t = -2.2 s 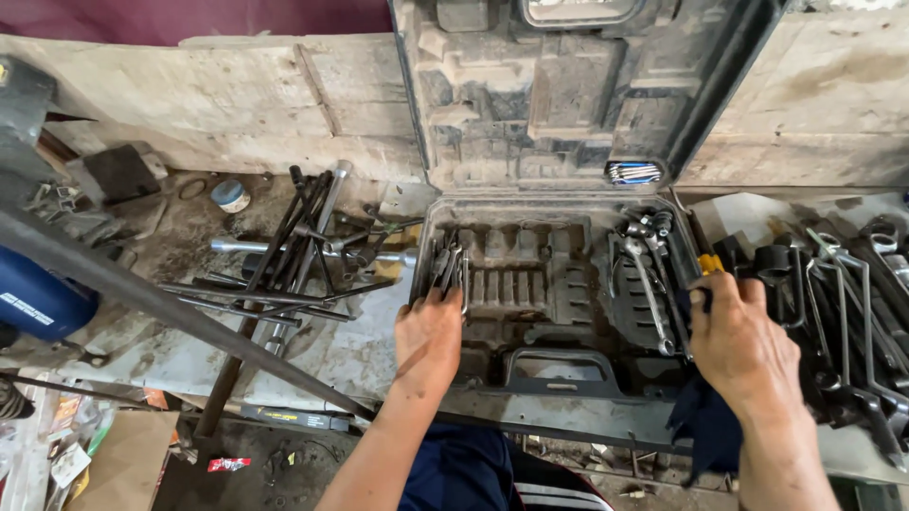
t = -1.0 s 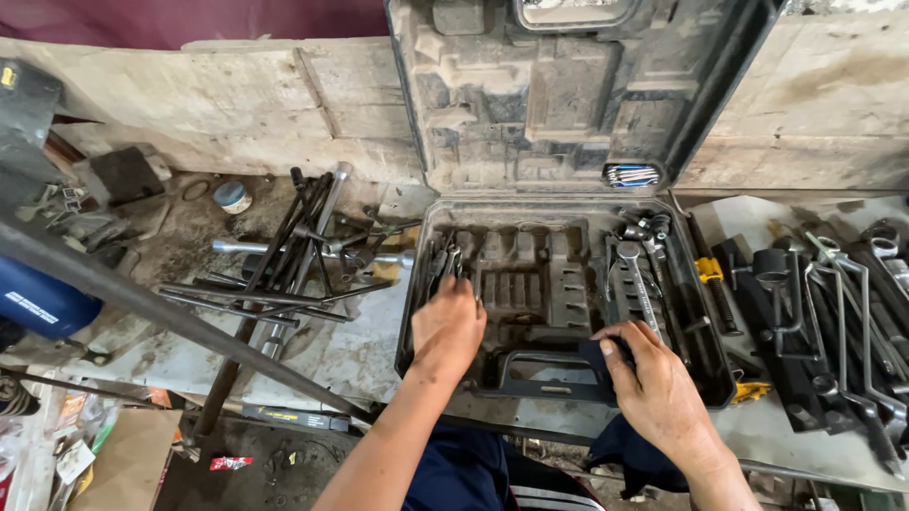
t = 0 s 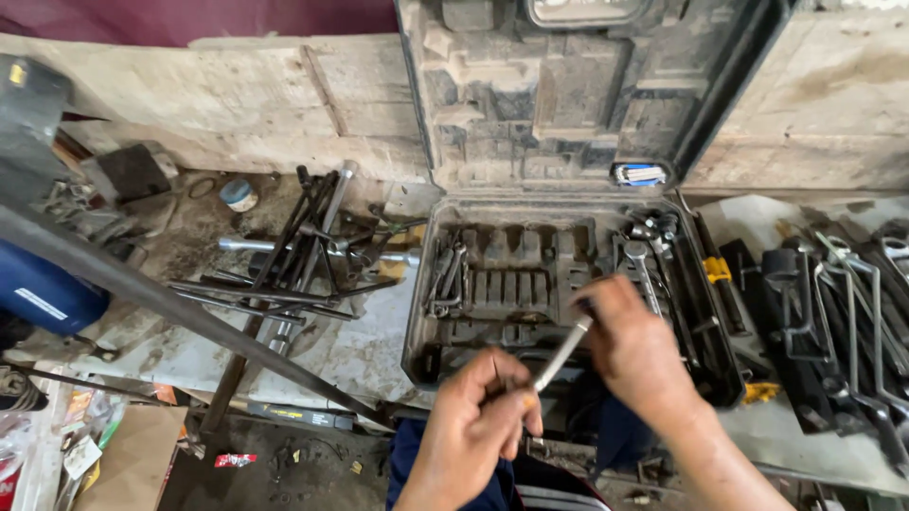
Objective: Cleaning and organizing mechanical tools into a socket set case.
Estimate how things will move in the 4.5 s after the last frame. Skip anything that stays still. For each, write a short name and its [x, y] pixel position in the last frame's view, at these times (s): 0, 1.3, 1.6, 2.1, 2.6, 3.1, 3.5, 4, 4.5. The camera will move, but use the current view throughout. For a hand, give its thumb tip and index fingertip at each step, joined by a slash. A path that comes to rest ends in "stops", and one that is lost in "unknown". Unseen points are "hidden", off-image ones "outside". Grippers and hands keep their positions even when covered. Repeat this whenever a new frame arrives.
dark blue cleaning rag: [614, 423] [604, 466] [609, 425] [661, 399] [717, 426] [703, 418] [698, 404] [714, 417] [577, 391]
silver L-shaped socket wrench: [560, 356] [534, 358] [571, 337] [684, 296] [690, 296] [697, 295] [702, 292] [693, 303] [684, 316]
curved metal pick tool: hidden hidden hidden [454, 263] [446, 256] [506, 275] [518, 281] [533, 296] [563, 343]
left hand: [527, 389]/[527, 389] [508, 335]/[523, 344] [519, 315]/[535, 318] [434, 281]/[433, 284] [436, 267]/[421, 264] [481, 305]/[479, 313] [493, 314]/[490, 323] [500, 323]/[509, 341] [551, 370]/[550, 369]
right hand: [591, 325]/[583, 299] [577, 372]/[562, 409] [609, 361]/[602, 368] [696, 293]/[673, 303] [712, 317]/[688, 307] [695, 318]/[677, 301] [728, 298]/[693, 291] [716, 300]/[688, 296] [589, 286]/[575, 287]

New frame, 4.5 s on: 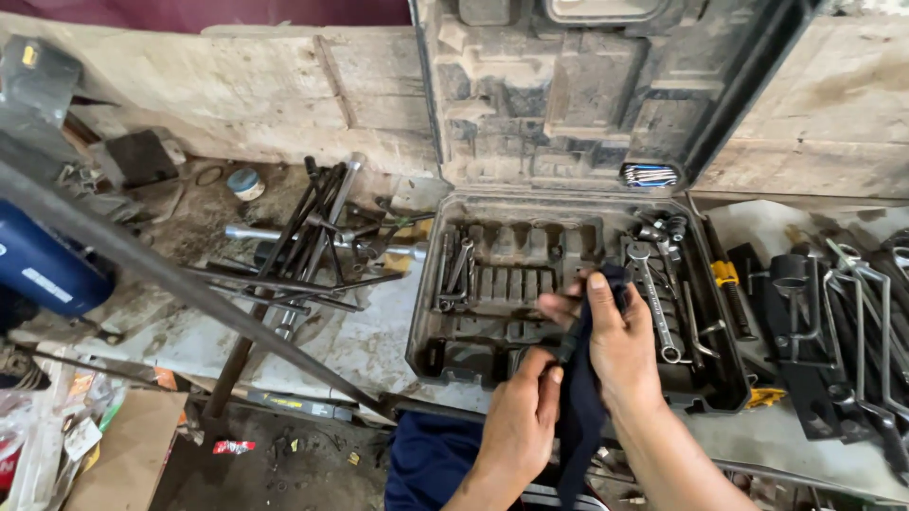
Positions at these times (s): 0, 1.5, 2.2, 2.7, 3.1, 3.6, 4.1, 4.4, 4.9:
dark blue cleaning rag: [582, 390] [570, 395] [714, 432] [715, 438] [714, 438] [720, 409] [743, 449] [745, 440] [600, 417]
curved metal pick tool: [570, 341] [524, 310] [710, 280] hidden hidden hidden hidden hidden hidden
small silver combination wrench: [457, 267] [457, 267] [469, 260] [470, 257] [497, 255] [552, 308] [540, 314] [547, 320] [580, 338]
left hand: [557, 368]/[556, 367] [549, 323]/[559, 317] [446, 275]/[447, 276] [453, 280]/[449, 277] [480, 279]/[481, 272] [531, 352]/[550, 339] [528, 357]/[546, 344] [533, 360]/[553, 348] [569, 378]/[568, 372]
right hand: [598, 284]/[583, 285] [560, 382]/[567, 351] [712, 329]/[709, 320] [701, 347]/[720, 317] [697, 336]/[711, 319] [717, 323]/[753, 304] [693, 379]/[712, 338] [697, 343]/[735, 314] [579, 309]/[569, 323]

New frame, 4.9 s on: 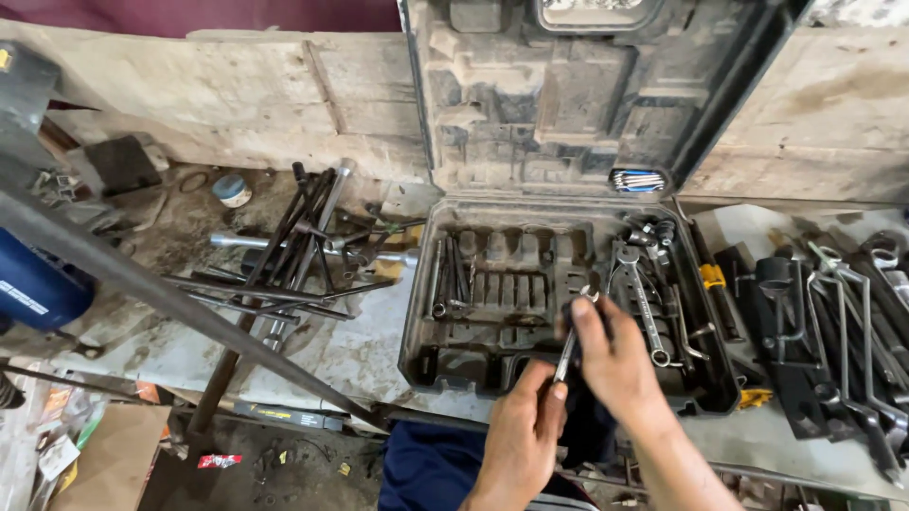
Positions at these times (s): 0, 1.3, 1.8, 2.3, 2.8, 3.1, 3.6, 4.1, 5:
dark blue cleaning rag: [589, 419] [661, 424] [667, 436] [582, 437] [570, 448] [583, 441] [584, 458] [577, 462] [671, 445]
small silver combination wrench: [570, 341] [645, 274] [654, 283] stops
large black hex key: hidden hidden [452, 279] [571, 370] [543, 359] [577, 388] [513, 372] [518, 349] [693, 303]
left hand: [559, 381]/[558, 375] [504, 317]/[485, 307] [472, 308]/[462, 308] [568, 413]/[555, 410] [552, 407]/[561, 407] [578, 439]/[559, 429] [490, 344]/[505, 360] [473, 319]/[491, 331] [470, 298]/[458, 295]
right hand: [568, 312]/[558, 326] [641, 318]/[662, 310] [670, 333]/[674, 312] [558, 313]/[551, 318] [558, 323]/[540, 305] [566, 328]/[555, 295] [536, 396]/[526, 380] [568, 364]/[551, 390] [710, 332]/[699, 333]

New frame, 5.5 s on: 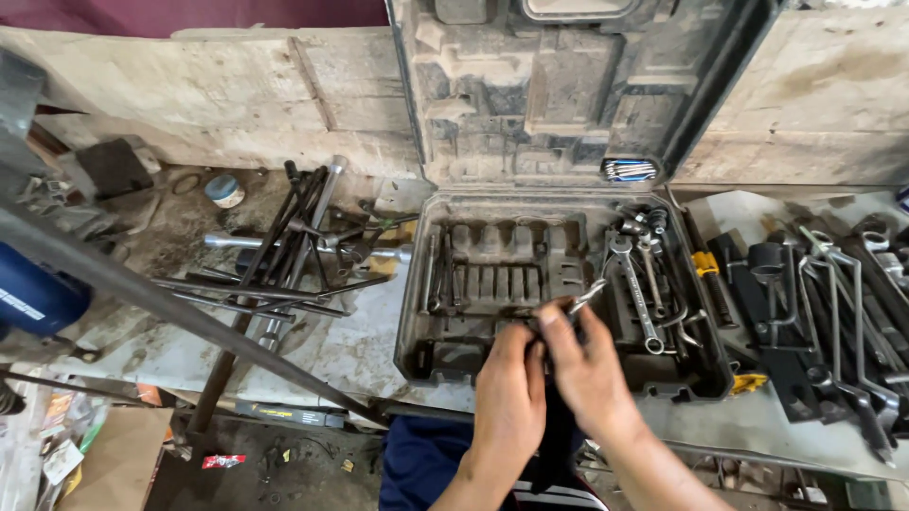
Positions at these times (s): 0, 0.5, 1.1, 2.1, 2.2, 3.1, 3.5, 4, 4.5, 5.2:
dark blue cleaning rag: [558, 433] [582, 426] [669, 415] [567, 403] [571, 400] [593, 429] [633, 435] [659, 419] [655, 421] [588, 407]
steel drill bit: [579, 301] [575, 329] [674, 282] hidden hidden hidden hidden hidden hidden hidden
long dark metal rod: [449, 273] [449, 273] [446, 263] [558, 360] [560, 363] [583, 367] [595, 275] [605, 290] stops
small thin hex key: hidden hidden hidden [467, 271] [467, 271] [467, 271] [467, 271] [467, 271] [481, 283] [578, 354]
left hand: [534, 345]/[533, 340] [558, 364]/[558, 376] [452, 314]/[447, 285] [552, 398]/[552, 374] [552, 402]/[552, 380] [595, 408]/[582, 380] [577, 331]/[560, 320] [597, 326]/[584, 311] [486, 295]/[480, 283] [573, 369]/[568, 359]
right hand: [544, 315]/[540, 305] [601, 297]/[571, 306] [662, 309]/[683, 285] [580, 286]/[576, 259] [585, 286]/[578, 261] [622, 308]/[603, 286] [644, 369]/[632, 328] [702, 342]/[704, 297] [693, 339]/[693, 294] [599, 308]/[606, 272]

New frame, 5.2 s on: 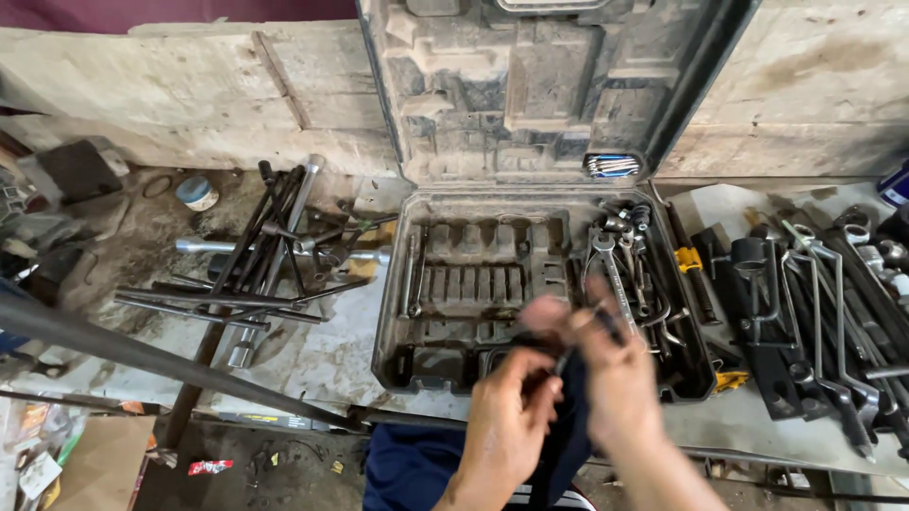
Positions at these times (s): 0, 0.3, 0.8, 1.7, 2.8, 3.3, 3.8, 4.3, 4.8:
dark blue cleaning rag: [571, 419] [626, 399] [624, 408] [619, 417] [565, 397] [560, 427] [580, 465] [583, 469] [611, 435]
small thin hex key: [560, 363] [528, 330] hidden hidden hidden hidden hidden hidden hidden
silver offset ring wrench: [415, 280] [415, 280] [415, 280] [417, 274] [554, 356] [578, 296] [523, 329] [531, 338] [579, 298]
left hand: [555, 380]/[550, 369] [539, 334]/[534, 315] [529, 299]/[516, 298] [421, 301]/[403, 296] [547, 383]/[539, 379] [520, 363]/[522, 360] [508, 313]/[538, 302] [508, 305]/[534, 304] [411, 311]/[412, 303]
right hand: [580, 316]/[588, 278] [706, 300]/[716, 267] [697, 314]/[707, 275] [675, 324]/[682, 278] [565, 297]/[553, 265] [547, 339]/[530, 311] [547, 391]/[536, 381] [558, 375]/[550, 379] [596, 329]/[590, 317]

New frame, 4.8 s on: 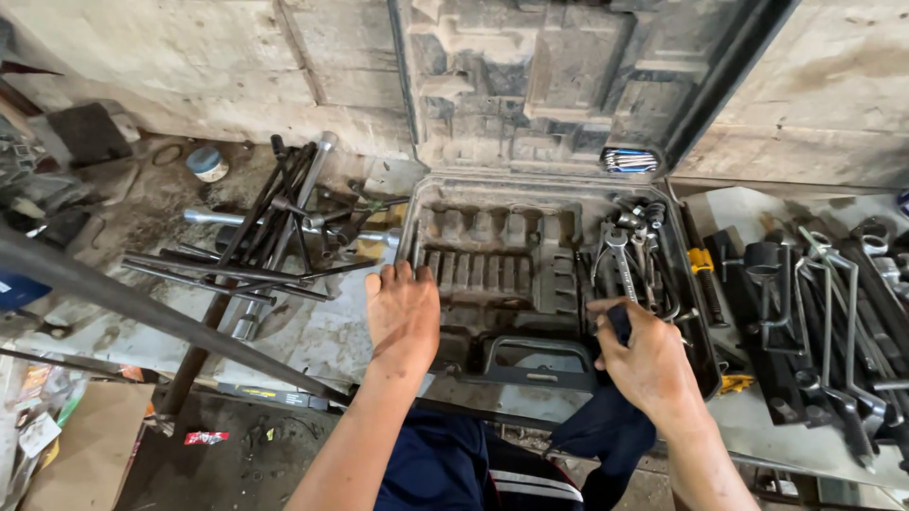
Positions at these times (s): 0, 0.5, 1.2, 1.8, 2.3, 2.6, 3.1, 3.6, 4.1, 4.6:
dark blue cleaning rag: [611, 426] [599, 425] [562, 427] [603, 403] [563, 394] [606, 425] [709, 462] [904, 404] [799, 341] [782, 367]
slim silver socket wrench: [419, 248] [432, 251] [608, 296] [590, 369] [559, 326] [564, 325] [563, 289] [601, 297] stops
dark socket wrench with handle: hidden [766, 265] [766, 265] [766, 265] [766, 265] [766, 265] [766, 265] [766, 265] [774, 259] [728, 327]
left hand: [418, 295]/[419, 287] [417, 285]/[419, 282] [542, 350]/[539, 343] [571, 400]/[565, 391] [558, 327]/[570, 317] [542, 300]/[563, 304] [559, 250]/[563, 242] [599, 312]/[590, 283] [599, 392]/[615, 382] [694, 390]/[676, 325]
right hand: [602, 321]/[597, 310] [613, 328]/[610, 307] [562, 324]/[568, 284] [609, 297]/[610, 257] [558, 387]/[555, 345] [595, 367]/[592, 345] [705, 400]/[685, 366] [888, 276]/outside [752, 271]/[784, 228] [732, 339]/[758, 294]

